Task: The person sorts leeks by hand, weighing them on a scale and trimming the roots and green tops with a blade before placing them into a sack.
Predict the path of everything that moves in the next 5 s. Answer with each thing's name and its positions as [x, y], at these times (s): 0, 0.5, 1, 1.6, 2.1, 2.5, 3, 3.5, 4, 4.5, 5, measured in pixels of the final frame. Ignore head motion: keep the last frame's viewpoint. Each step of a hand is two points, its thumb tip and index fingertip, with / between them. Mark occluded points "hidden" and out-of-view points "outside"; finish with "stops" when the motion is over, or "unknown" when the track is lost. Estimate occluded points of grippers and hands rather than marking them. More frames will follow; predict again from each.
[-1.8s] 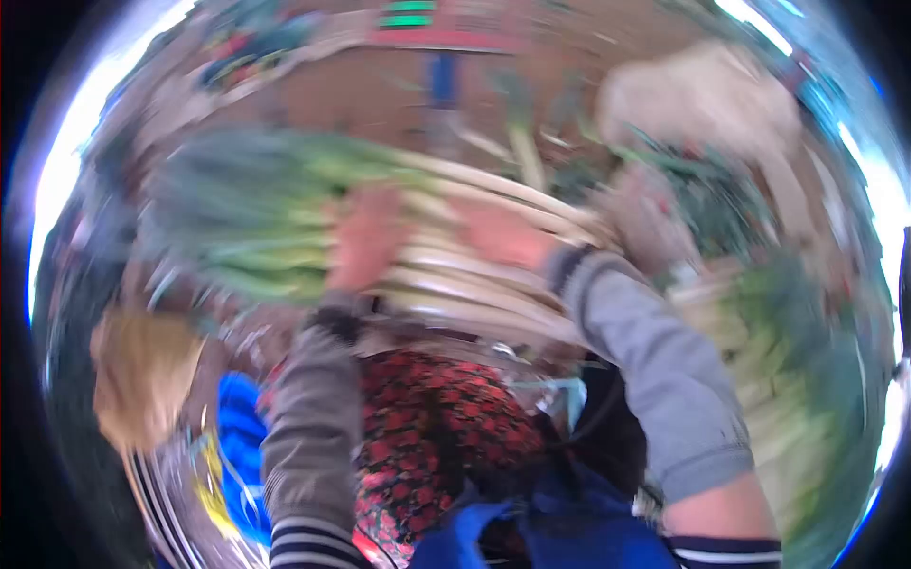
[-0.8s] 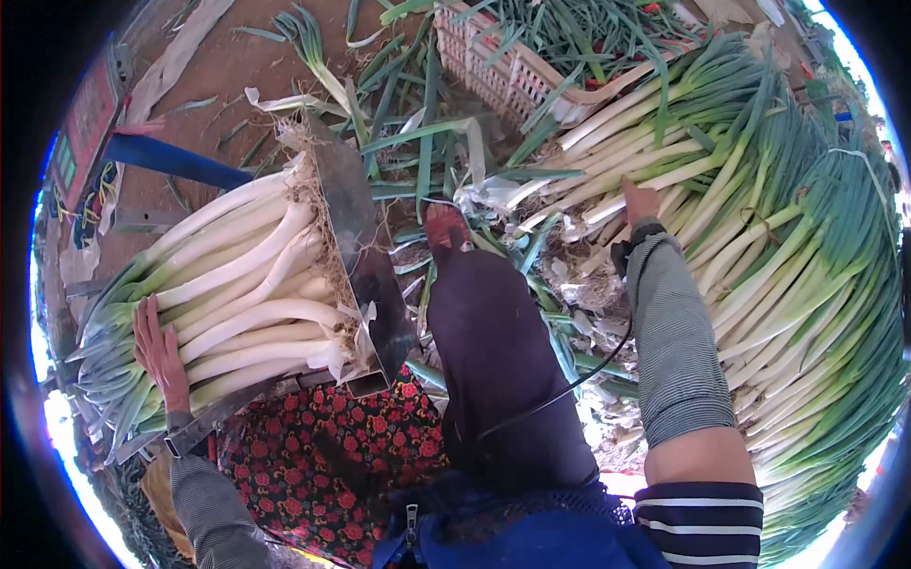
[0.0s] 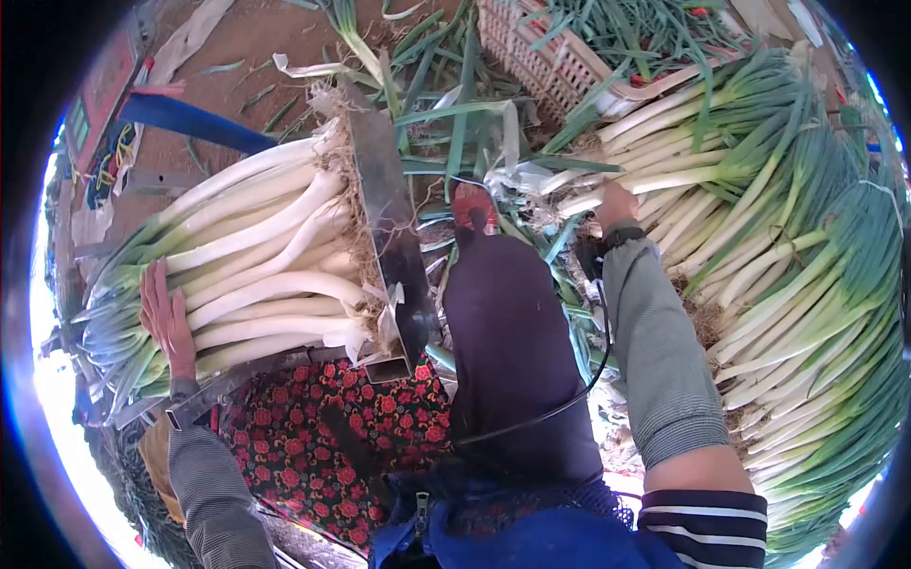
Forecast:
single leek: [683, 176] [740, 258] [822, 299] hidden hidden [148, 365] [186, 366] [188, 342] hidden hidden hidden
left hand: [176, 291]/[160, 260] [178, 294]/[156, 269] [166, 319]/[145, 294] [143, 386]/[141, 386] [141, 375]/[130, 373] [133, 393]/[131, 384] [135, 359]/[129, 352] [129, 346]/[131, 344] [153, 331]/[151, 321] [148, 337]/[143, 330] [146, 348]/[140, 338]
right hand: [596, 200]/[601, 188] [715, 268]/[725, 241] [775, 309]/[799, 274] unknown

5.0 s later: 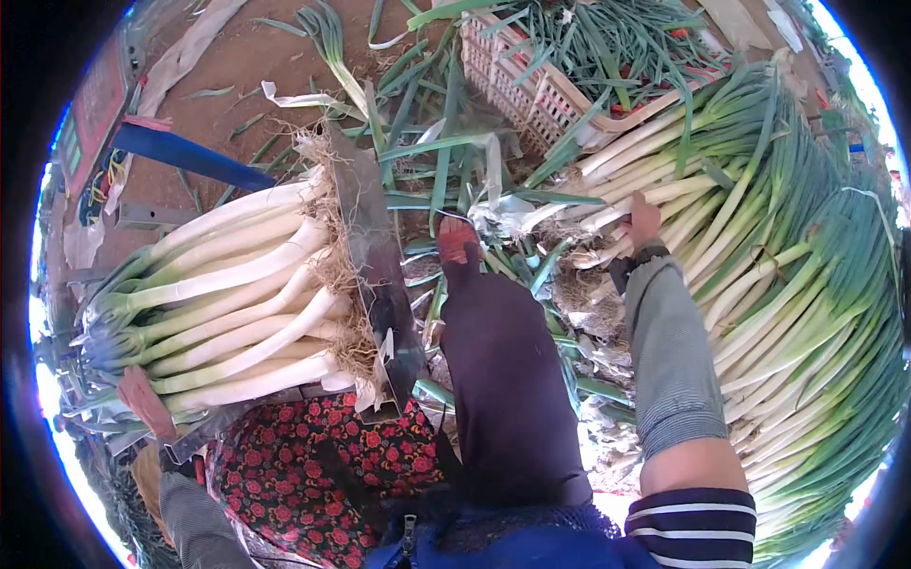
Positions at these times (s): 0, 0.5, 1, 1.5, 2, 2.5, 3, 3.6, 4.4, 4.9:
leek with loose outer skin: [680, 189] [720, 305] [696, 299] [718, 321] [721, 378] [718, 366] [713, 348] [723, 365] [680, 402] [665, 391]
pale outer leek leaf: hidden hidden hidden hidden [622, 284] [593, 322] [576, 328] [594, 344] stops
left hand: [142, 377]/[135, 366] [142, 364]/[138, 358] [200, 526]/[178, 507] [597, 471]/[609, 437] [610, 499]/[614, 471] [591, 501]/[596, 465] [566, 501]/[572, 467] [571, 497]/[604, 482] [565, 497]/[551, 481] [570, 498]/[572, 491]
right hand: [638, 187]/[628, 204] [706, 326]/[674, 306] [671, 315]/[651, 293] [653, 336]/[638, 318] [612, 359]/[609, 360] [571, 408]/[572, 403] [674, 292]/[671, 283] [703, 277]/[690, 271] [642, 448]/[641, 411] [646, 364]/[613, 363]

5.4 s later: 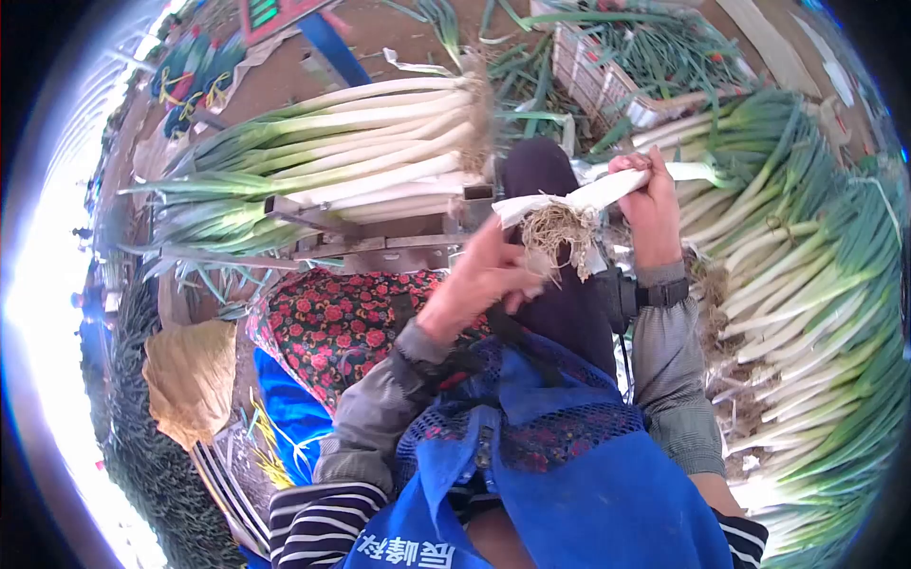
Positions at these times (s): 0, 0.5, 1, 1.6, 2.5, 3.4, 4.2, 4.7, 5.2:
leek with loose outer skin: [669, 172] [655, 158] outside [293, 125] [344, 104] [344, 104] hidden hidden hidden
pair of leeks: hidden hidden hidden hidden hidden [694, 130] [724, 178] [669, 230] [588, 181]
white strip of leek skin: [515, 211] [351, 323] hidden hidden hidden hidden hidden hidden hidden
left hand: [538, 263]/[539, 231] [300, 320]/[307, 311] [230, 172]/[225, 154] [266, 162]/[255, 160] [280, 173]/[271, 142] [287, 163]/[273, 140] [687, 242]/[680, 200] [610, 333]/[614, 259] [447, 286]/[458, 265]
right hand: [641, 158]/[640, 166] [647, 140]/[651, 143] outside [344, 118]/[333, 102] [654, 176]/[646, 171] [660, 143]/[659, 137] [692, 218]/[670, 203] [695, 194]/[676, 184] [625, 149]/[620, 164]

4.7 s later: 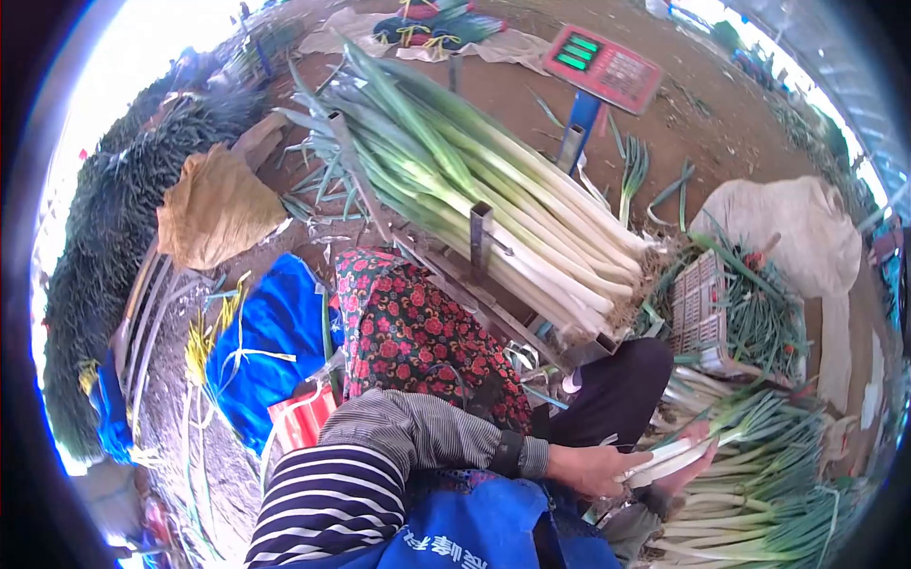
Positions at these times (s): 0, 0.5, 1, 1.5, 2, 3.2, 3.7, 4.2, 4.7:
pair of leeks: [690, 451] [673, 390] [674, 389] [780, 350] [844, 334] [454, 180] hidden hidden hidden
long green leek leaf: hidden hidden hidden hidden hidden [362, 90] [369, 107] [450, 89] [651, 89]
left hand: [622, 489]/[654, 447] [543, 384]/[557, 376] [532, 364]/[536, 376] [483, 315]/[493, 290] [417, 245]/[421, 245] [357, 89]/[358, 89] [338, 96]/[341, 93] [395, 87]/[411, 84] [444, 176]/[476, 150]
right hand: [717, 439]/[711, 425] [702, 384]/[691, 391] [695, 372]/[688, 374] [788, 306]/[781, 310] [845, 292]/[846, 300] [484, 143]/[507, 134] [407, 124]/[407, 123] [452, 115]/[449, 121] [625, 112]/[625, 111]

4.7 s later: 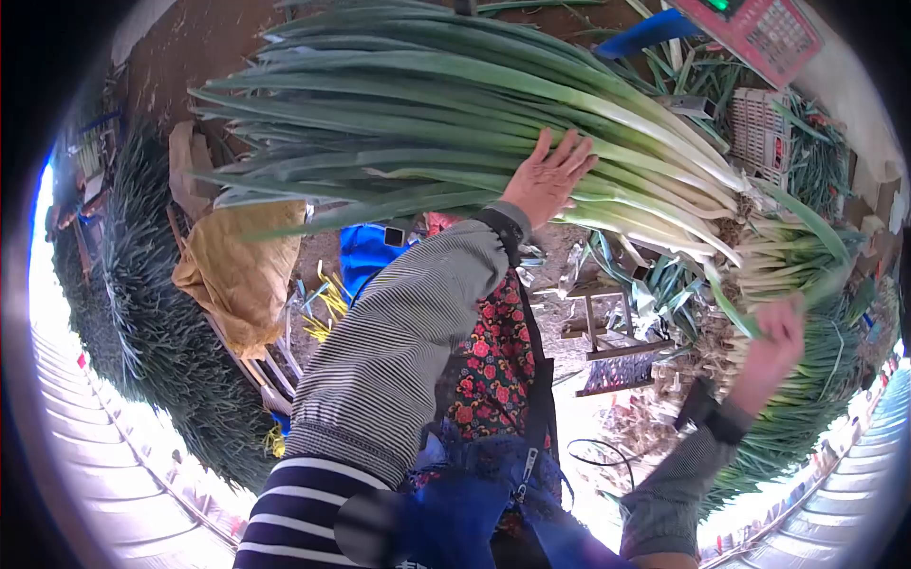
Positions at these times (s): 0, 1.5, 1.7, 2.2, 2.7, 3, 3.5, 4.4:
left hand: [571, 207]/[593, 157] [585, 200]/[628, 188] [588, 191]/[622, 178] [608, 186]/[633, 173] [638, 166]/[644, 119] [612, 181]/[616, 138] [244, 177]/[238, 146] [312, 153]/[314, 132]
right hand: [785, 303]/[785, 305] [668, 314]/[680, 309] [700, 221]/[723, 213] [696, 222]/[703, 209] [713, 176]/[730, 163] [691, 173]/[708, 154] [402, 133]/[419, 94] [495, 122]/[497, 117]

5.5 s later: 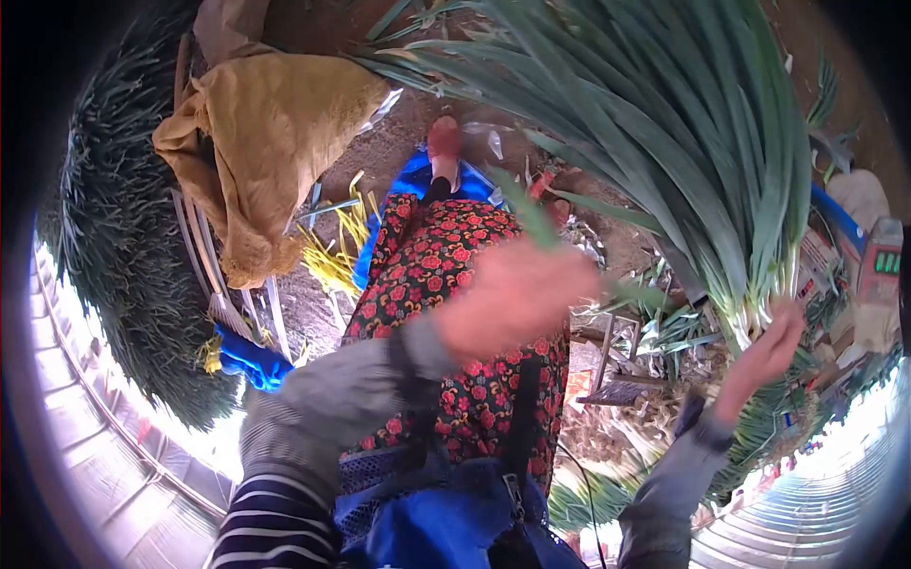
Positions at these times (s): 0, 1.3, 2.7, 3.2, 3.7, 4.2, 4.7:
long curved blade: hidden hidden [777, 399] [852, 256] [806, 235] [760, 197] [779, 182]
left hand: [561, 287]/[586, 275] [479, 272]/[493, 243] [597, 172]/[602, 169] [838, 256]/[840, 234] [804, 102]/[801, 95] [752, 79]/[745, 73] [747, 80]/[737, 73]
right hand: [769, 305]/[768, 290] [542, 170]/[550, 177] [607, 491]/[610, 487] [770, 359]/[767, 346] [755, 390]/[749, 379] [778, 359]/[762, 348] [821, 331]/[808, 314]

